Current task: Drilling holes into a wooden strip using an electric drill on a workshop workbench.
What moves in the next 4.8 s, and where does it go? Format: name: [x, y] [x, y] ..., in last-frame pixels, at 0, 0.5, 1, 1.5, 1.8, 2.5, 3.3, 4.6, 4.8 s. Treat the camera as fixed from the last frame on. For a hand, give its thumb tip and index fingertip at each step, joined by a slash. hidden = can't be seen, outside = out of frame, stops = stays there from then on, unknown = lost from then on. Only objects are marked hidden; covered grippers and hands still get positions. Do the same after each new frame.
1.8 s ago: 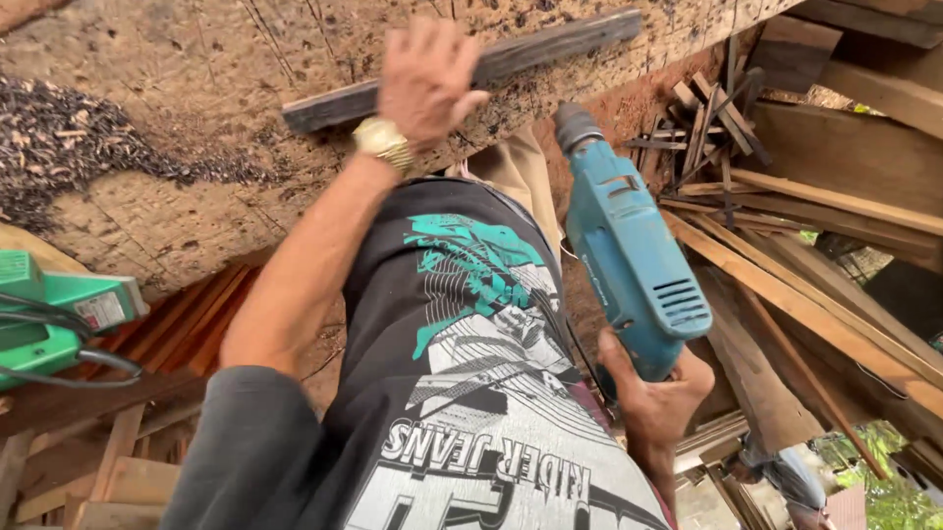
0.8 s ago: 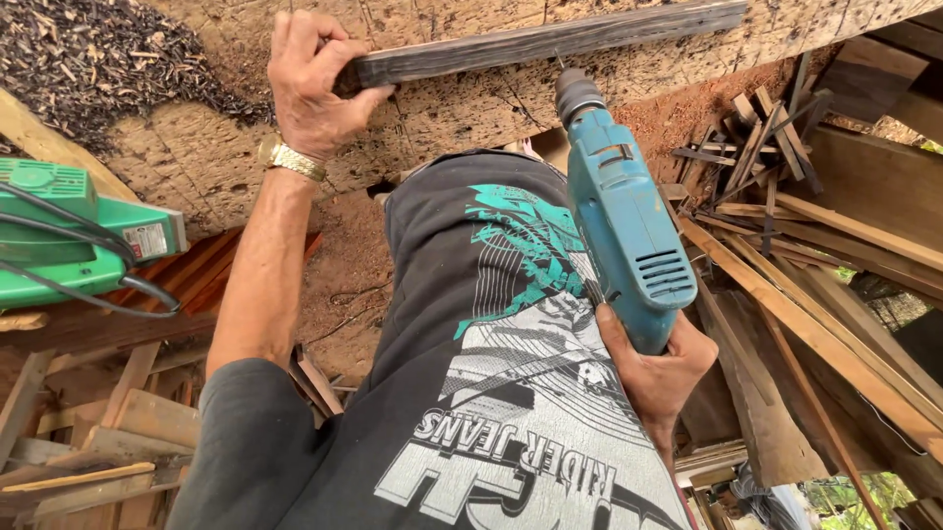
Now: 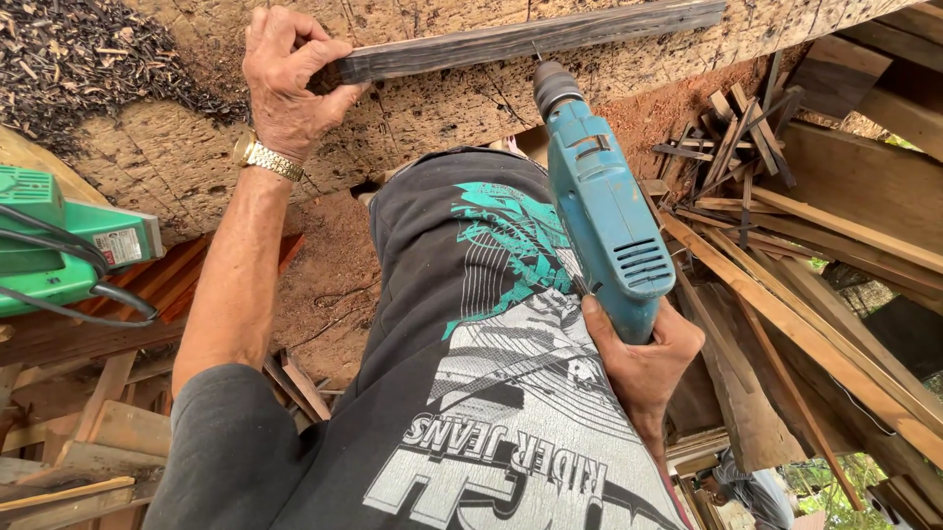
teal electric drill: [604, 203] [608, 203] [588, 192] [589, 197] [594, 204] [598, 210] [604, 237] [600, 223] [604, 229]
dark wooden strip: [519, 41] [524, 39] [512, 29] [516, 21] [518, 16] [514, 11] [507, 6] [499, 1] outside
left hand: [353, 85]/[343, 56] [344, 87]/[344, 54] [439, 69]/[420, 33] [449, 59]/[425, 32] [456, 59]/[427, 36] [453, 51]/[427, 37] [451, 42]/[424, 32] [448, 37]/[420, 28] [447, 34]/[419, 27]
right hand: [589, 299]/[611, 285] [600, 299]/[620, 284] [574, 291]/[601, 275] [593, 296]/[617, 264] [600, 312]/[634, 274] [608, 317]/[650, 242] [674, 299]/[684, 267] [670, 280]/[680, 251] [677, 295]/[690, 260]

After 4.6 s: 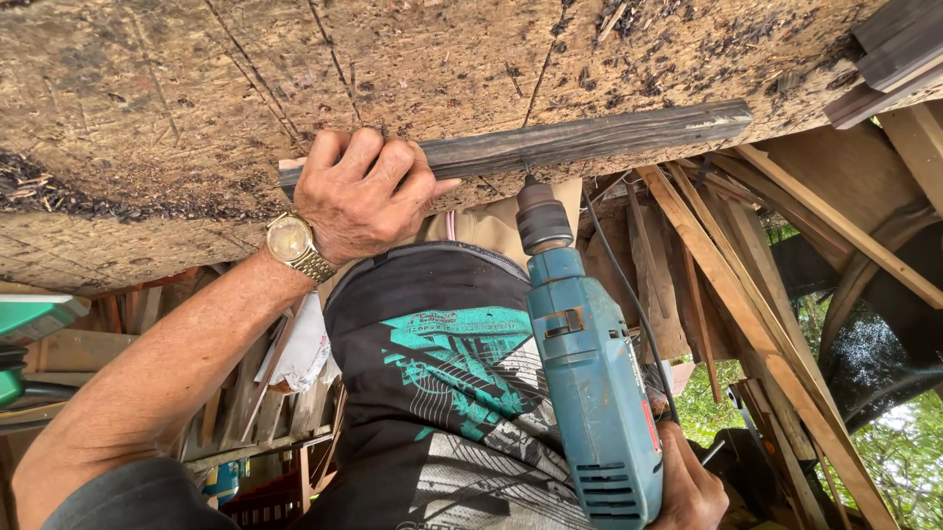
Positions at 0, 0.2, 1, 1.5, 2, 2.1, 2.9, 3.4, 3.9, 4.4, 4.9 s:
teal electric drill: [586, 361] [589, 359] [587, 357] [564, 315] [540, 348] [542, 361] [670, 434] [635, 414] [614, 404] [606, 389] [605, 382]
dark wooden strip: [516, 149] [516, 147] [507, 147] [495, 159] [465, 158] [467, 157] [478, 143] [374, 129] [396, 158] [393, 168] [389, 164]
left hand: [448, 180]/[413, 172] [447, 178]/[412, 174] [442, 179]/[407, 177] [440, 188]/[429, 155] [411, 70]/[397, 98] [408, 64]/[391, 96] [536, 131]/[547, 167] [383, 122]/[349, 106] [495, 178]/[471, 145] [481, 172]/[476, 158] [473, 169]/[480, 157]
right hand: [645, 461]/[658, 418] [648, 466]/[664, 421] [646, 458]/[671, 415] [577, 436]/[617, 406] [556, 437]/[584, 428] [558, 450]/[588, 444] [617, 471]/[624, 463] [591, 462]/[598, 452] [574, 461]/[593, 448] [571, 454]/[592, 452] [570, 448]/[594, 444]

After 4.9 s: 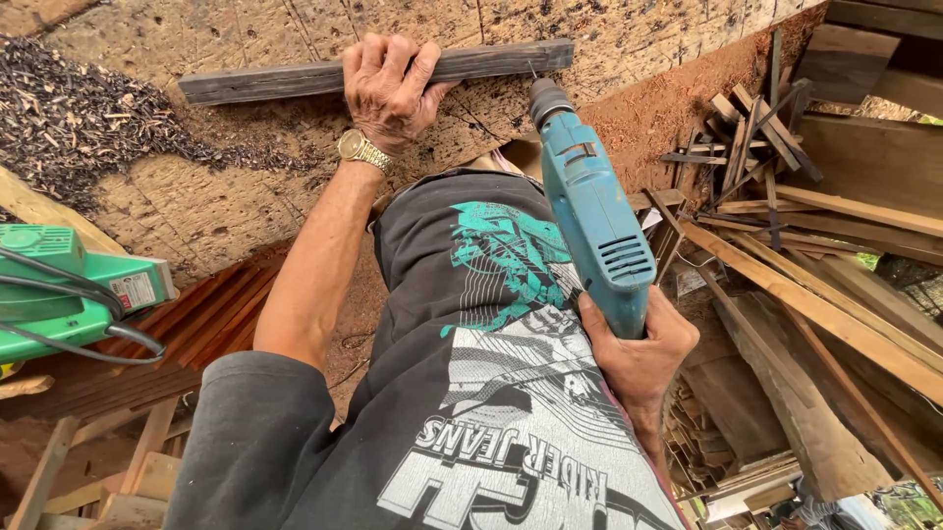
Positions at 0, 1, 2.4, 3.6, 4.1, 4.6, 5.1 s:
teal electric drill: [592, 206] [600, 200] [587, 213] [600, 268] [600, 256] stops
left hand: [444, 81]/[434, 45] [442, 79]/[434, 43] [425, 93]/[407, 72] [416, 73]/[412, 63] stops
right hand: [584, 294]/[610, 288] [595, 289]/[620, 277] [611, 291]/[631, 242] [676, 326]/[680, 302] [675, 308]/[677, 288] [673, 301]/[677, 276] [670, 298]/[670, 278]

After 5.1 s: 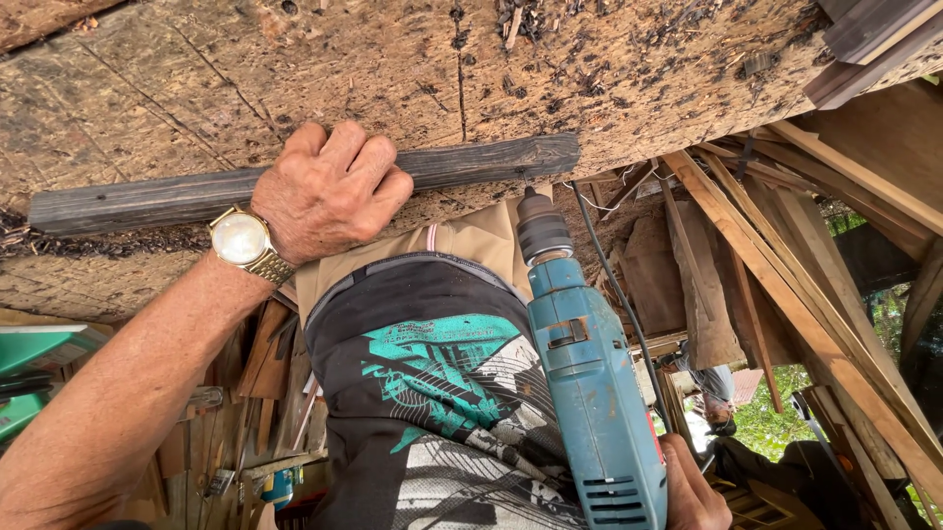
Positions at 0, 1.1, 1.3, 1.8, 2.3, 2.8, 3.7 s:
teal electric drill: [588, 370] [582, 369] [581, 368] [579, 365] [585, 354] [658, 313] [667, 302]
dark wooden strip: [305, 181] [309, 183] [308, 182] [303, 178] [300, 196] [433, 88] [222, 126]
left hand: [383, 192]/[373, 185] [381, 195]/[373, 187] [379, 194]/[372, 187] [376, 194]/[371, 185] [379, 200]/[362, 199] [516, 156]/[503, 118] [248, 277]/[209, 290]
right hand: [657, 461]/[661, 430] [659, 466]/[666, 436] [656, 467]/[664, 435] [647, 468]/[663, 431] [638, 455]/[662, 415] [644, 427]/[673, 411] [631, 365]/[640, 333]

